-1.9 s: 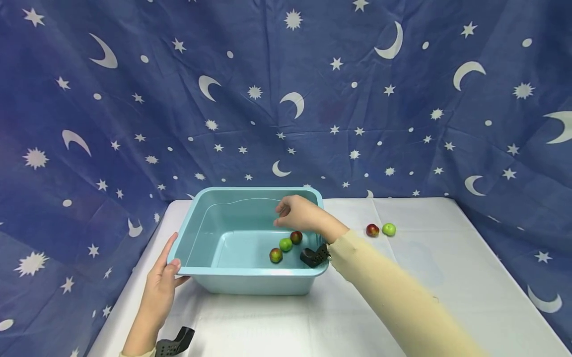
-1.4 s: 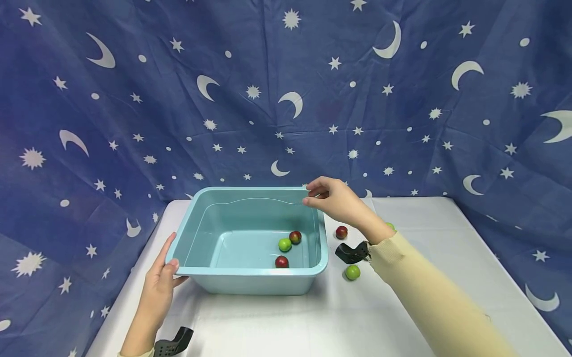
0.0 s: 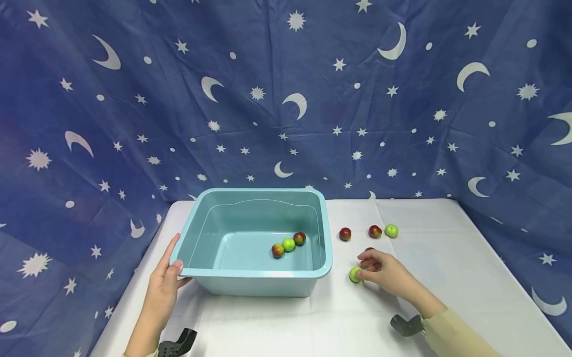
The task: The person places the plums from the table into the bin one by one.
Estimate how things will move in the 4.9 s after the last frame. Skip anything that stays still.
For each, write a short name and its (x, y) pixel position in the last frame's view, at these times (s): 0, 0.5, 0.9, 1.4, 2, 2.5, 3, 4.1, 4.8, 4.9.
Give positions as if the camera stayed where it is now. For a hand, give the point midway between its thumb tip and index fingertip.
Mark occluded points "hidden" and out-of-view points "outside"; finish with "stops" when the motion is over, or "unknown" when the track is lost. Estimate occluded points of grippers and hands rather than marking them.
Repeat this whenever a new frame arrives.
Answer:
green plum: (356, 275) (356, 275) (357, 275) (357, 276) (363, 261) (362, 237) (358, 220) (298, 193) (274, 199) (274, 204)
right hand: (355, 266) (354, 271) (354, 273) (354, 274) (361, 261) (360, 239) (354, 223) (294, 191) (272, 198) (271, 204)

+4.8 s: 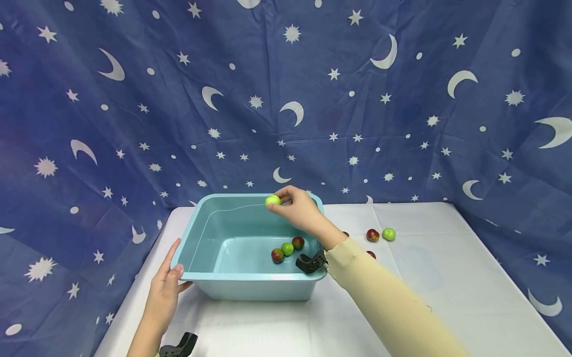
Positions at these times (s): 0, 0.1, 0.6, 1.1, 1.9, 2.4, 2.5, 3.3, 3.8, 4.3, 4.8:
green plum: (273, 202) (272, 208) (272, 229) (272, 230) hidden hidden hidden hidden hidden hidden hidden
right hand: (271, 202) (270, 208) (271, 230) (271, 231) (317, 198) (348, 223) (352, 229) (367, 249) (368, 254) (368, 257) (367, 259)

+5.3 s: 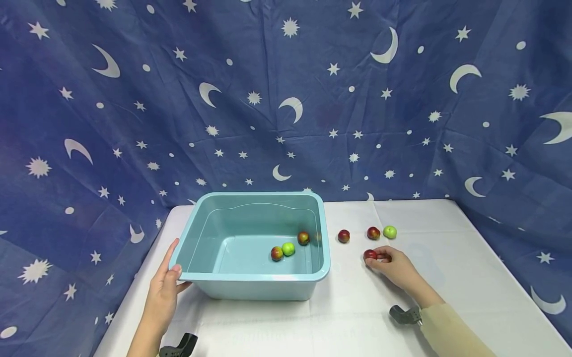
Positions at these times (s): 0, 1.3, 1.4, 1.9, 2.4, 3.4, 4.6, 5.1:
dark red plum: (370, 257) (375, 231) (374, 226) (360, 209) (340, 197) (291, 196) (271, 235) (272, 237)
right hand: (369, 257) (373, 232) (372, 228) (358, 211) (337, 199) (290, 199) (273, 238) (274, 241)

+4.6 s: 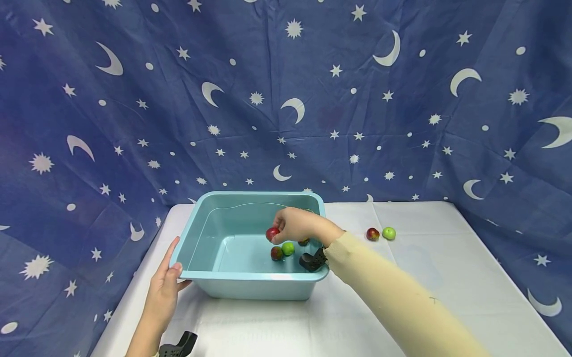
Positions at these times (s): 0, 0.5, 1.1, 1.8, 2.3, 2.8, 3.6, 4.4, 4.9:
right hand: (274, 238) (275, 241) (279, 216) (324, 201) (342, 212) (366, 216) (388, 222) (390, 228) (390, 230)

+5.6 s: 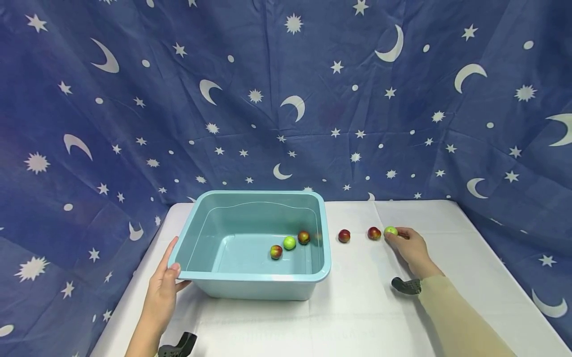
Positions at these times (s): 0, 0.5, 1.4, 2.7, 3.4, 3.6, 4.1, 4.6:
green plum: (391, 232) (399, 229) (379, 209) (348, 197) (319, 191) (310, 191) (292, 195) (282, 199)
right hand: (392, 230) (399, 227) (378, 209) (346, 199) (317, 193) (308, 193) (290, 196) (280, 200)

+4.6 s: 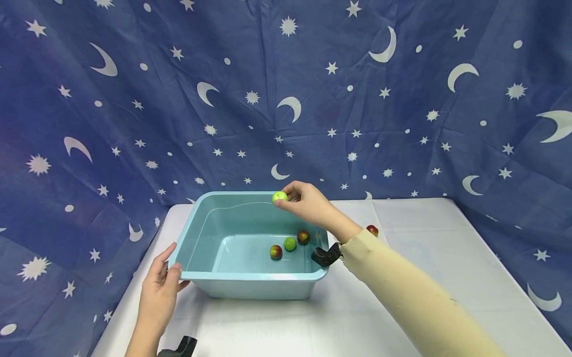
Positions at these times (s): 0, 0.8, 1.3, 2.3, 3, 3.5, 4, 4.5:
green plum: (280, 198) (278, 223) (278, 224) (305, 259) stops
right hand: (277, 200) (278, 224) (278, 226) (325, 197) (361, 217) (370, 224) (370, 227) (370, 230)

